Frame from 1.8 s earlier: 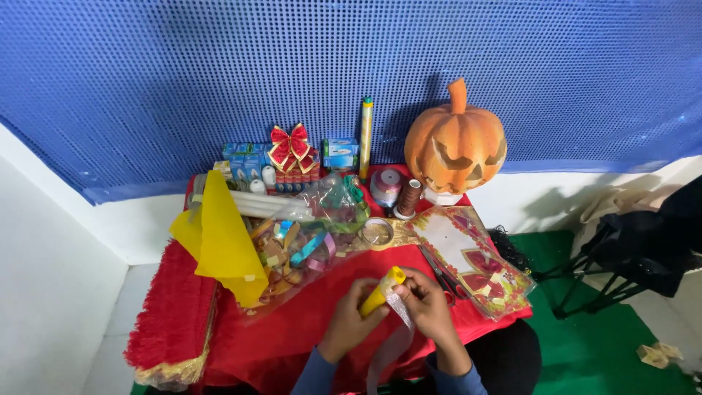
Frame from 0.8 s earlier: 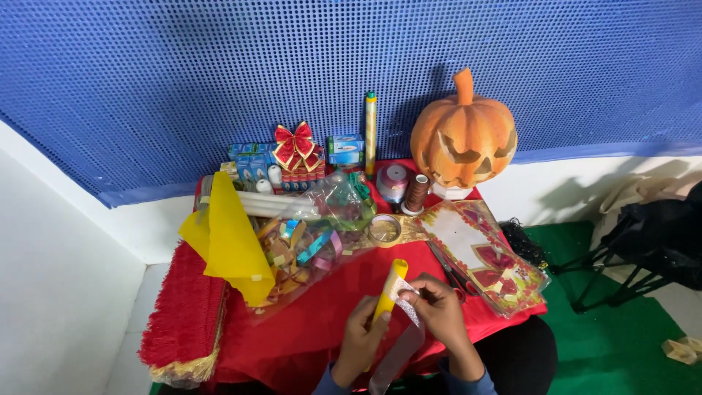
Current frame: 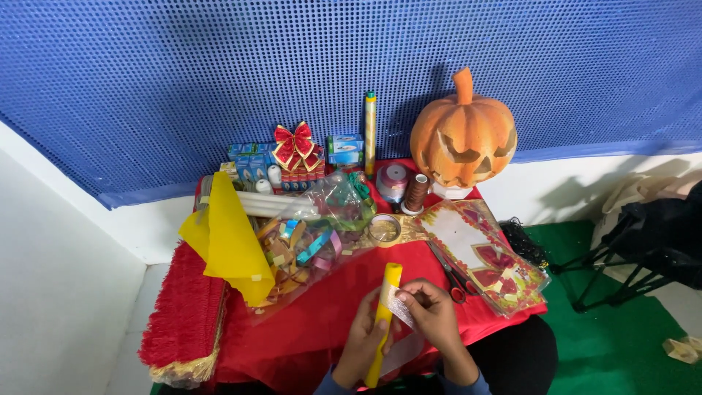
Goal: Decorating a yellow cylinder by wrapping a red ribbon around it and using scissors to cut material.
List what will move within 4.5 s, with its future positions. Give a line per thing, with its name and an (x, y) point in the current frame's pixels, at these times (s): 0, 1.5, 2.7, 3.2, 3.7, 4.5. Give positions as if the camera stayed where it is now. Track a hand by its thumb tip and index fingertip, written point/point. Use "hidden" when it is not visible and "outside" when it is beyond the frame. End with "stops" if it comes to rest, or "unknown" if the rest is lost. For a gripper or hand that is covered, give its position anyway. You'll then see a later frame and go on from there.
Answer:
yellow cylinder: (383, 321) (381, 320) (387, 315) (388, 317) (403, 301) (398, 295)
sheer silver ribbon: (408, 324) (401, 326) (404, 322) (403, 323) (419, 313) (412, 315)
left hand: (387, 318)/(385, 289) (387, 319)/(395, 303) (388, 315)/(382, 296) (387, 315)/(381, 298) (400, 326)/(399, 324) (392, 317)/(396, 319)
right hand: (401, 295)/(400, 293) (395, 302)/(395, 303) (394, 303)/(400, 307) (393, 305)/(389, 300) (410, 291)/(407, 290) (403, 296)/(403, 302)

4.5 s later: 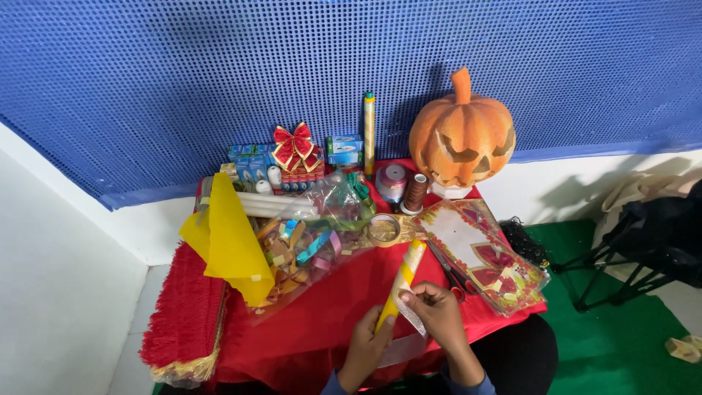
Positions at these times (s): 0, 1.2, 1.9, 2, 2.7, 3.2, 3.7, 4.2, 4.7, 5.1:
yellow cylinder: (397, 295) (394, 296) (393, 297) (393, 297) (393, 303) (397, 301) (397, 292) (379, 286) (378, 287) (384, 290)
sheer silver ribbon: (411, 315) (409, 311) (404, 313) (404, 313) (402, 313) (405, 314) (406, 312) (393, 300) stops
left hand: (392, 316)/(396, 319) (386, 316)/(396, 322) (387, 315)/(392, 327) (387, 315)/(392, 327) (381, 316)/(399, 332) (384, 311)/(393, 353) (392, 322)/(385, 327) (375, 312)/(383, 321) (368, 311)/(383, 327) (371, 315)/(384, 333)
right hand: (402, 295)/(403, 301) (408, 294)/(408, 298) (401, 298)/(403, 303) (402, 297)/(403, 300) (402, 297)/(406, 302) (402, 297)/(397, 296) (400, 297)/(403, 298) (400, 299)/(400, 312) (395, 300)/(408, 317) (393, 304)/(396, 317)

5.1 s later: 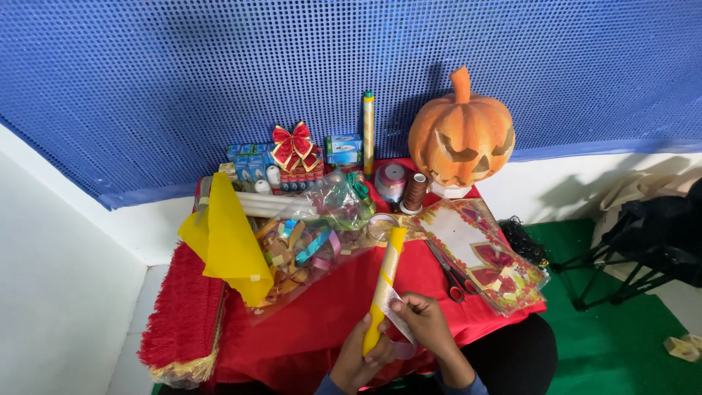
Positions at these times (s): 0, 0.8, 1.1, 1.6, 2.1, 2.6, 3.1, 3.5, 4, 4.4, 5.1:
yellow cylinder: (383, 290) (389, 294) (391, 296) (400, 286) (396, 283) (391, 281) (393, 284) (400, 279) (393, 275) (397, 275) (393, 266)
left hand: (370, 315)/(384, 332) (374, 319)/(379, 335) (375, 320)/(380, 339) (389, 323)/(385, 329) (389, 321)/(386, 326) (380, 315)/(386, 332) (375, 312)/(395, 333) (389, 322)/(382, 333) (374, 312)/(387, 330) (376, 311)/(395, 336) (370, 305)/(386, 326)
right hand: (392, 303)/(395, 317) (391, 308)/(385, 307) (392, 311)/(386, 311) (398, 300)/(393, 298) (395, 296)/(405, 300) (394, 300)/(397, 304) (392, 303)/(386, 304) (399, 297)/(395, 296) (393, 302)/(392, 301) (394, 303)/(386, 302) (393, 301)/(393, 307)

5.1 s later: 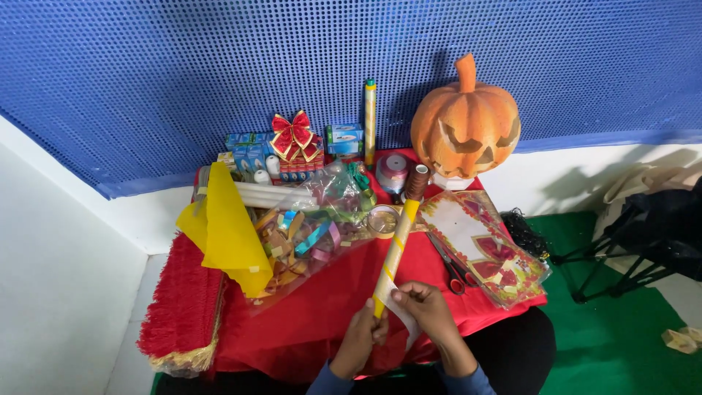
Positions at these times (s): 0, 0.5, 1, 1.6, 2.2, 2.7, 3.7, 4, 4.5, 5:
yellow cylinder: (394, 259) (396, 262) (391, 273) (364, 273) (366, 274) (389, 295) (409, 293) (412, 296) (396, 303) (391, 322)
sheer silver ribbon: (386, 286) (389, 288) (391, 291) (377, 314) (374, 295) (391, 290) (397, 286) (378, 286) (399, 296) (400, 317)
left hand: (370, 298)/(386, 319) (376, 302)/(393, 326) (392, 289)/(375, 267) (374, 277)/(369, 289) (377, 282)/(379, 279) (396, 313)/(377, 311) (406, 333)/(409, 312) (376, 313)/(357, 300) (382, 319)/(395, 307) (379, 325)/(400, 345)
right hand: (394, 294)/(394, 300) (393, 301)/(384, 292) (388, 312)/(387, 311) (392, 312)/(392, 315) (390, 307)/(388, 313) (397, 289)/(403, 267) (413, 281)/(418, 269) (420, 281)/(425, 270) (402, 297)/(407, 283) (419, 291)/(415, 279)

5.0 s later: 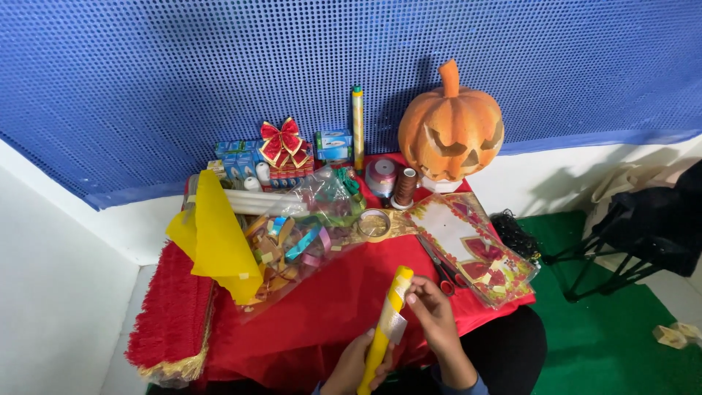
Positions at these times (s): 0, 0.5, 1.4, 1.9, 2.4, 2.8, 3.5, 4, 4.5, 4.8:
yellow cylinder: (383, 327) (384, 327) (375, 305) stops
sheer silver ribbon: (392, 321) (386, 333) (376, 321) stops
left hand: (371, 330)/(392, 350) (372, 329)/(389, 339) (369, 332)/(363, 323) (375, 340)/(363, 324) (378, 340)/(363, 325) (375, 341)/(363, 324) (373, 342)/(362, 324) stops
right hand: (409, 295)/(406, 283) (414, 294)/(414, 290) (430, 288)/(429, 288) (411, 297)/(418, 287) (412, 297)/(419, 288) (411, 295)/(422, 286) (410, 296)/(417, 288) (409, 292)/(408, 287) stops

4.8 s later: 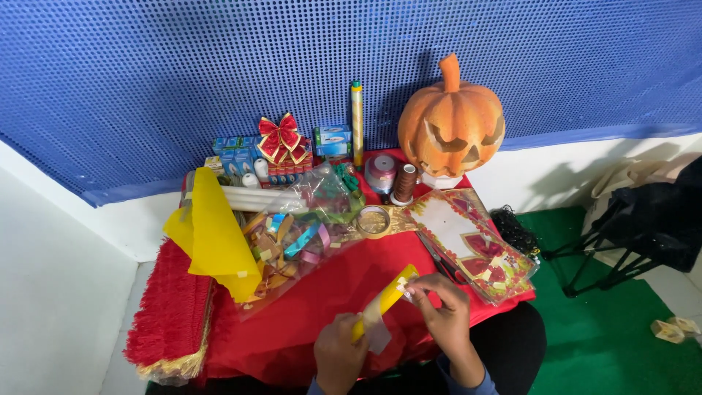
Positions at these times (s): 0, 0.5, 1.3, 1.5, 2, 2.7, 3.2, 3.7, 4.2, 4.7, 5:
left hand: (367, 330)/(357, 319) (353, 332)/(352, 319) (357, 327)/(354, 320) (357, 327)/(354, 319) (348, 323)/(350, 317) (352, 327)/(352, 312) (346, 326)/(350, 316) (356, 324)/(352, 311) (360, 336)/(355, 313) (371, 332)/(357, 313) (381, 336)/(369, 316)
right hand: (409, 290)/(409, 284) (407, 293)/(407, 286) (406, 291)/(404, 283) (407, 290)/(404, 277) (407, 285)/(394, 273) (401, 294)/(395, 275) (400, 296)/(394, 276) (420, 296)/(428, 254) (410, 285)/(413, 267) (408, 286)/(409, 281) (410, 285)/(411, 280)

